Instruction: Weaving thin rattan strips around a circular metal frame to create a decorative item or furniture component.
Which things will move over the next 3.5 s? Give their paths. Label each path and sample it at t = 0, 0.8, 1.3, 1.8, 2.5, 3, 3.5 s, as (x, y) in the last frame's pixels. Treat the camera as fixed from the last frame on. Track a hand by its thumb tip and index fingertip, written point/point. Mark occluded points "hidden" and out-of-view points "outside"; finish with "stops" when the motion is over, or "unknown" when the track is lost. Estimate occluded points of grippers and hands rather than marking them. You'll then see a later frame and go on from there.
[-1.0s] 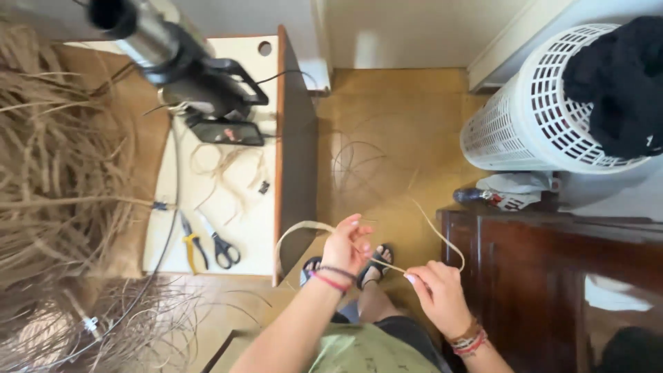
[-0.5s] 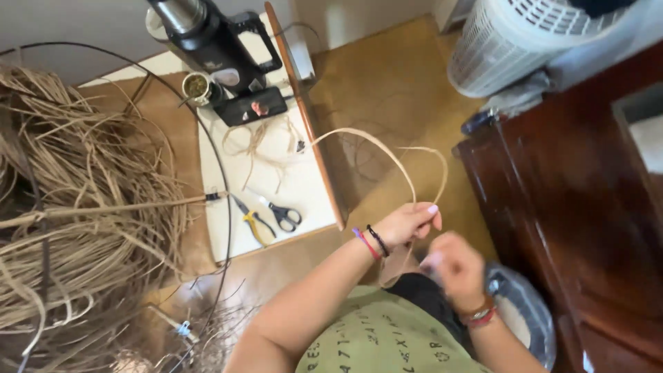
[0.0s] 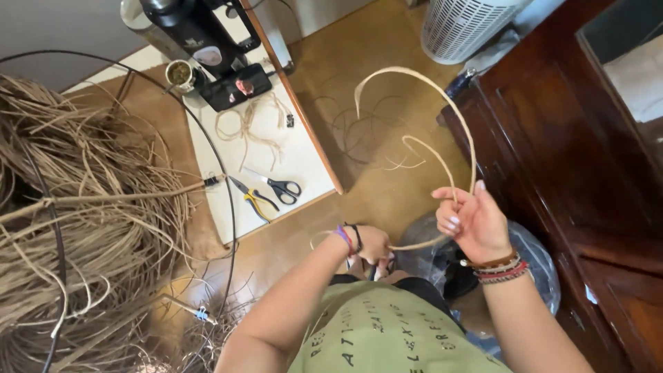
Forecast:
thin rattan strip: (471, 171) (455, 248) (458, 253) (414, 214) (413, 195) (410, 198) (401, 215)
left hand: (377, 262)/(383, 262) (441, 272)/(436, 285) (364, 214)/(380, 229) (423, 233)/(433, 240) (419, 226)/(428, 235) (425, 218)/(447, 217) (394, 227)/(411, 207)
right hand: (479, 182)/(436, 193) (489, 188)/(452, 185) (522, 183)/(510, 194) (456, 194)/(431, 187) (426, 223)/(419, 228) (421, 257)/(423, 259) (427, 254)/(436, 269)

